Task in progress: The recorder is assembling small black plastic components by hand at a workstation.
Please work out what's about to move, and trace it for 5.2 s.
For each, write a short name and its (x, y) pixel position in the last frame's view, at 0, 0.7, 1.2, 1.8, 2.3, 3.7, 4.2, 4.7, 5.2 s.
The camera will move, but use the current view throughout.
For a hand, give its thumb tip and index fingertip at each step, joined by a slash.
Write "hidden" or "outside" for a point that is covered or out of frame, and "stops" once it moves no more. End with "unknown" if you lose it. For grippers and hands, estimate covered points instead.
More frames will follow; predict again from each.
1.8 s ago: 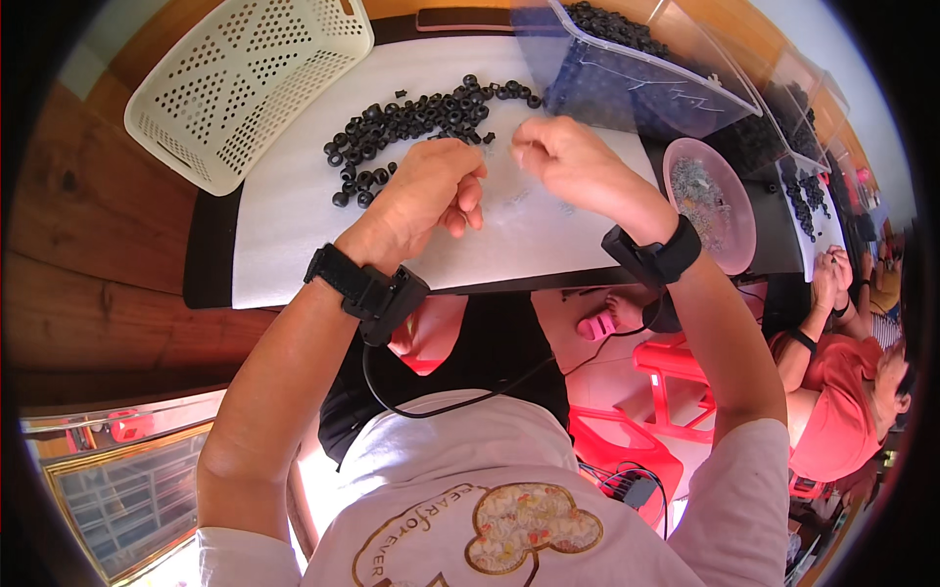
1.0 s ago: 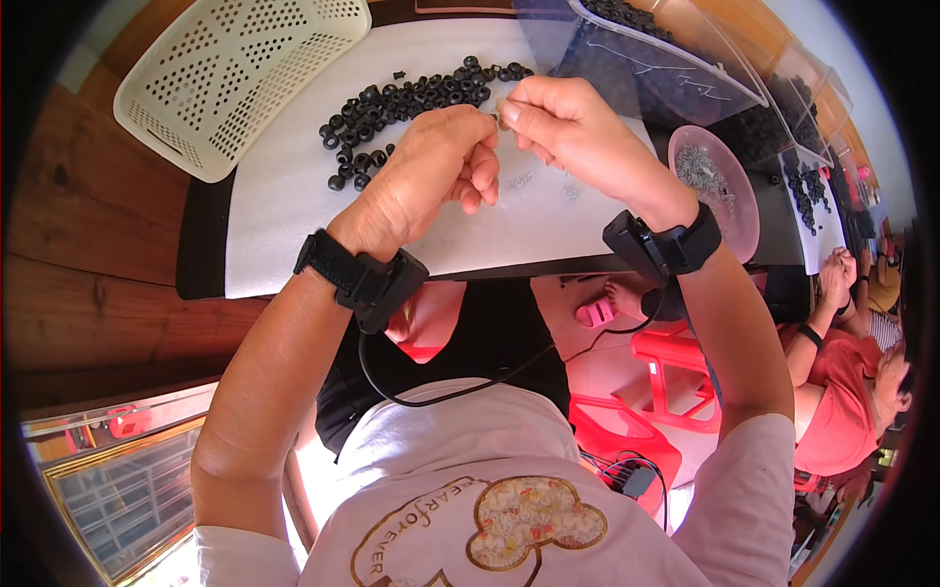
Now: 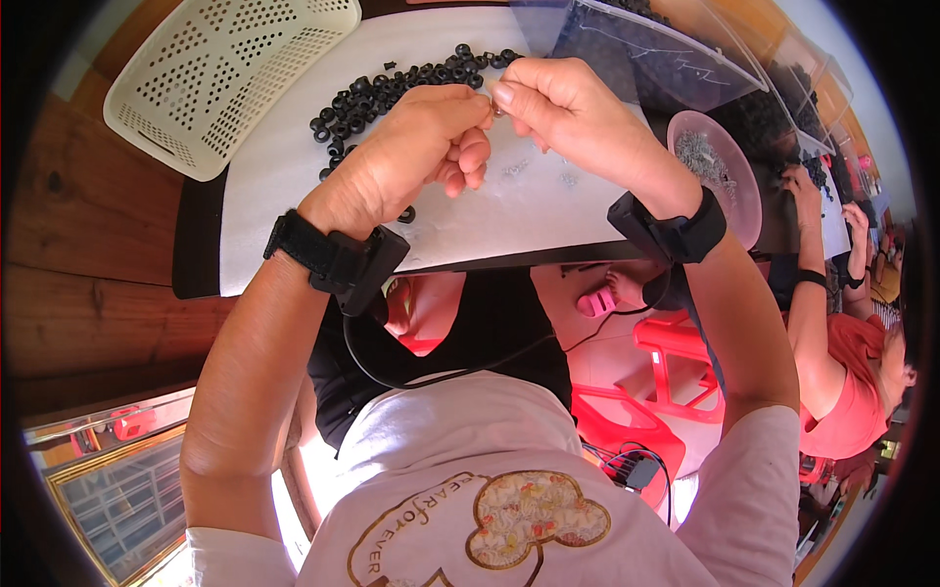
small black plastic insert: (491, 97) (482, 100) (483, 105) (477, 106) (465, 108) (484, 140) (482, 134) (480, 128) (476, 125)
left hand: (488, 94)/(486, 135) (487, 112)/(479, 147) (478, 102)/(472, 140) (464, 101)/(461, 139) (454, 100)/(441, 138) (476, 139)/(453, 168) (472, 121)/(457, 158) (472, 136)/(453, 163) (457, 115)/(441, 154)
right hand: (496, 90)/(513, 120) (490, 99)/(525, 138) (488, 98)/(513, 120) (481, 90)/(497, 125) (481, 99)/(500, 102) (502, 141)/(508, 140) (478, 110)/(502, 148) (490, 133)/(505, 141) (471, 106)/(496, 140)

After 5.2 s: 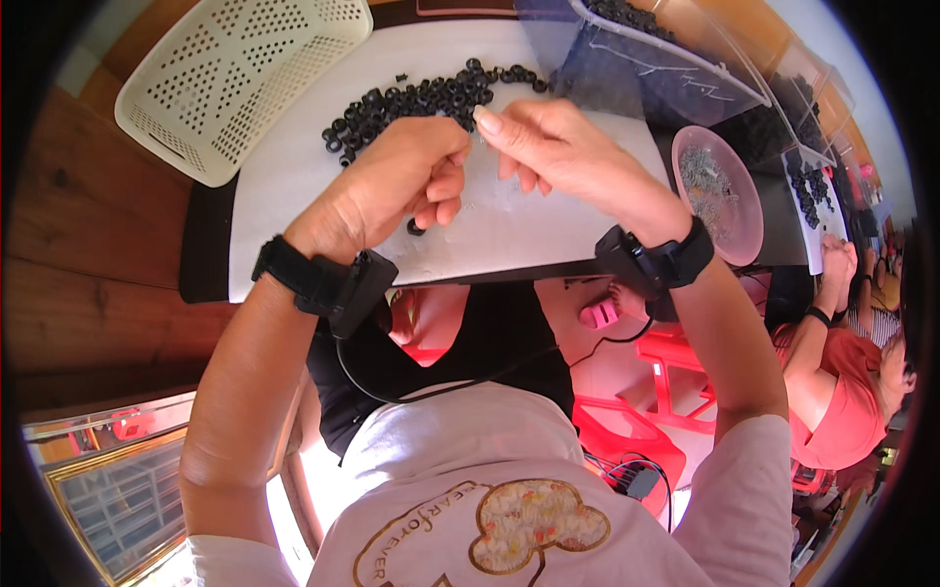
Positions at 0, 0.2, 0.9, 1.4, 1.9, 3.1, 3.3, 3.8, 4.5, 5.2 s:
small black plastic insert: (486, 139) (485, 138) (481, 131) (536, 108) (555, 114) stops
small metal spring: hidden hidden hidden hidden hidden (565, 190) (563, 183) (561, 184) (543, 186) hidden
left hand: (467, 129)/(451, 167) (472, 130)/(457, 165) (469, 137)/(456, 167) (443, 138)/(429, 172) (456, 161)/(446, 183) (560, 181)/(557, 211) (558, 176)/(559, 203) (554, 192)/(559, 196) (542, 183)/(542, 200) (538, 184)/(527, 193)
right hand: (481, 120)/(505, 154) (475, 111)/(499, 170) (507, 136)/(515, 138) (534, 110)/(537, 114) (534, 142)/(529, 139) (578, 204)/(579, 192) (586, 187)/(591, 181) (568, 170)/(572, 221) (585, 189)/(585, 192) (608, 156)/(613, 152)

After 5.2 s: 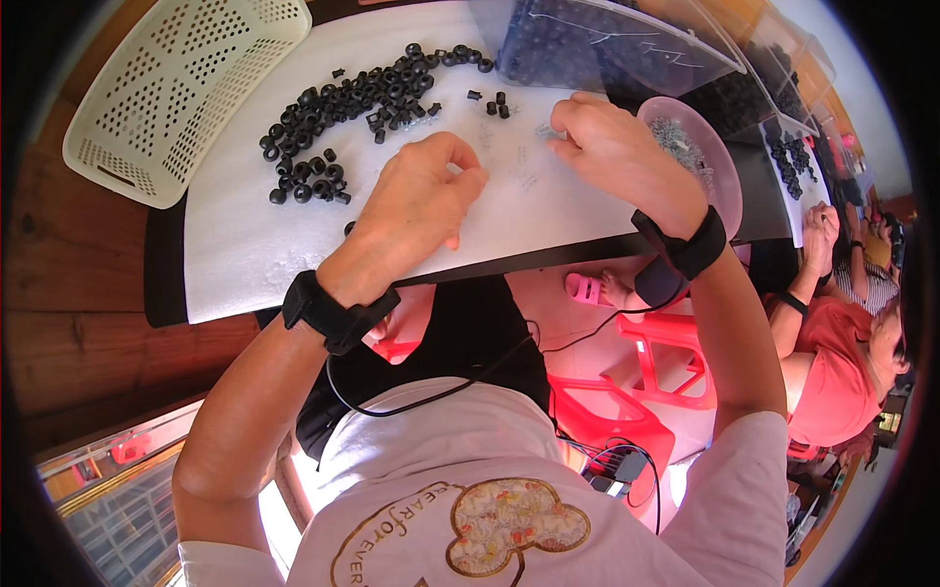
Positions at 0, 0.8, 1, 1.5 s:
tangle of small metal springs: (548, 134) (552, 129) (552, 121) (525, 116)
left hand: (484, 175)/(475, 184) (498, 138)/(497, 160) (529, 129)/(527, 145) (501, 119)/(504, 127)
right hand: (565, 136)/(571, 132) (568, 131)/(565, 120) (562, 125)/(554, 117) (538, 121)/(536, 125)

